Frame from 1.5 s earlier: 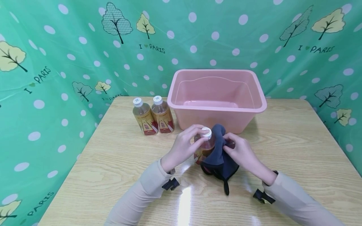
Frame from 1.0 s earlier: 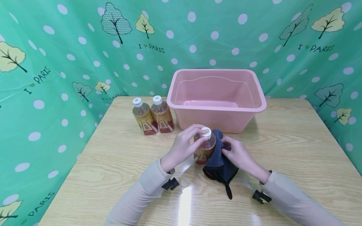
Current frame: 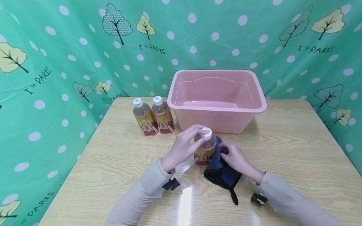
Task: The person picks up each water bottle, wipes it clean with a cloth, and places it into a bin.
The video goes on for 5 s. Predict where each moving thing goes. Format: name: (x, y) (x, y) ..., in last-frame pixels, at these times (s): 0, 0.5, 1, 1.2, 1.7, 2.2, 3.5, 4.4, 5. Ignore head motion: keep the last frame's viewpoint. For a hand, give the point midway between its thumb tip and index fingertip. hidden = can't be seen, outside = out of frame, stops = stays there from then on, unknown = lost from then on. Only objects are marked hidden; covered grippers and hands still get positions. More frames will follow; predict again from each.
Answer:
dark gray cloth: (222, 167) (221, 160) (220, 158) (220, 159) (222, 164) (222, 166) (227, 167) stops
right hand: (218, 152) (221, 146) (222, 145) (221, 146) (220, 149) (218, 151) (227, 153) (232, 153) (232, 154)

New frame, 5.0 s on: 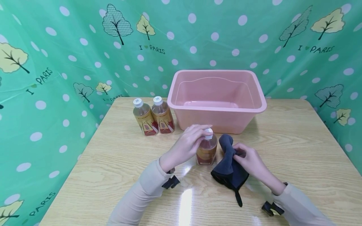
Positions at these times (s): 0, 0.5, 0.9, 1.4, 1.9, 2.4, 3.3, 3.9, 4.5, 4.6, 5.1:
dark gray cloth: (229, 167) (227, 164) (225, 159) (223, 155) (222, 157) (222, 162) (223, 169) (221, 162) (220, 160) (220, 161) (221, 165)
right hand: (232, 154) (230, 150) (228, 147) (225, 143) (223, 145) (222, 149) (220, 154) (222, 148) (223, 147) (222, 148) (221, 152)

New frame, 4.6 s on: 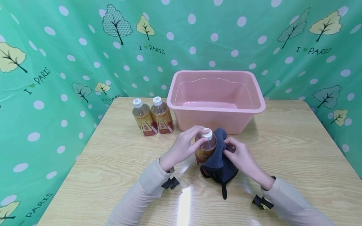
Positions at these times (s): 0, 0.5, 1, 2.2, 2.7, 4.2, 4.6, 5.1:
tea bottle with white cap: (205, 148) (206, 148) (206, 148) (206, 148) (206, 148) (206, 148) (208, 148) (209, 133)
dark gray cloth: (219, 161) (221, 165) (221, 169) (221, 160) (221, 157) (223, 167) (227, 168) (233, 172)
left hand: (207, 137) (207, 137) (207, 137) (207, 137) (207, 137) (207, 138) (209, 136) (213, 114)
right hand: (222, 148) (221, 152) (220, 154) (223, 146) (223, 144) (220, 153) (226, 153) (232, 156)

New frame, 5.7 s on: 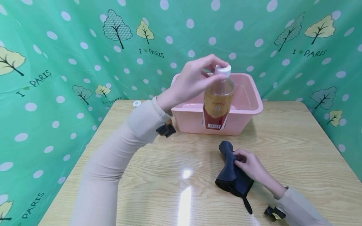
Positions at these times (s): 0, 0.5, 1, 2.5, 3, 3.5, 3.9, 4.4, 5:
tea bottle with white cap: (218, 100) (231, 78) (237, 81) (234, 102) (233, 104) stops
left hand: (225, 72) (240, 46) (246, 53) (239, 88) (238, 92) (237, 95) (237, 95) (233, 95) (211, 96)

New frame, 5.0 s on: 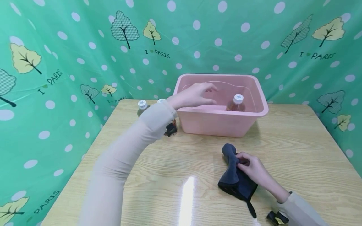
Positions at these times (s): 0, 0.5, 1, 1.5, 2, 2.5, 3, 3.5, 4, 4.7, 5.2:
dark gray cloth: (236, 178) (236, 178) (236, 177) (237, 177) (236, 177) (236, 178) (236, 177) (236, 177) (236, 175) (235, 173) (233, 171)
tea bottle with white cap: (166, 118) (166, 118) (166, 118) (166, 118) (166, 118) (166, 120) (166, 123) (174, 129) (190, 136) (203, 143) (206, 147)
left hand: (216, 97) (192, 96) (170, 97) (163, 100) (161, 101) (161, 103) (162, 107) (171, 114) (189, 122) (204, 130) (207, 134)

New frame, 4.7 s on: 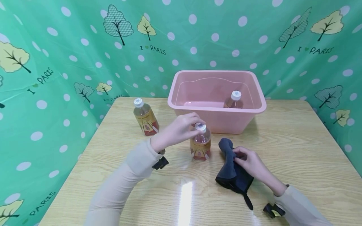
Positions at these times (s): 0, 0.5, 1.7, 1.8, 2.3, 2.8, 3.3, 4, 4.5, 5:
dark gray cloth: (233, 171) (231, 169) (219, 151) (219, 151) (218, 151) (217, 154) (218, 160) (220, 165) (218, 159) (218, 155)
right hand: (231, 157) (231, 155) (222, 138) (221, 138) (220, 140) (220, 143) (218, 147) (217, 150) (218, 146) (219, 142)

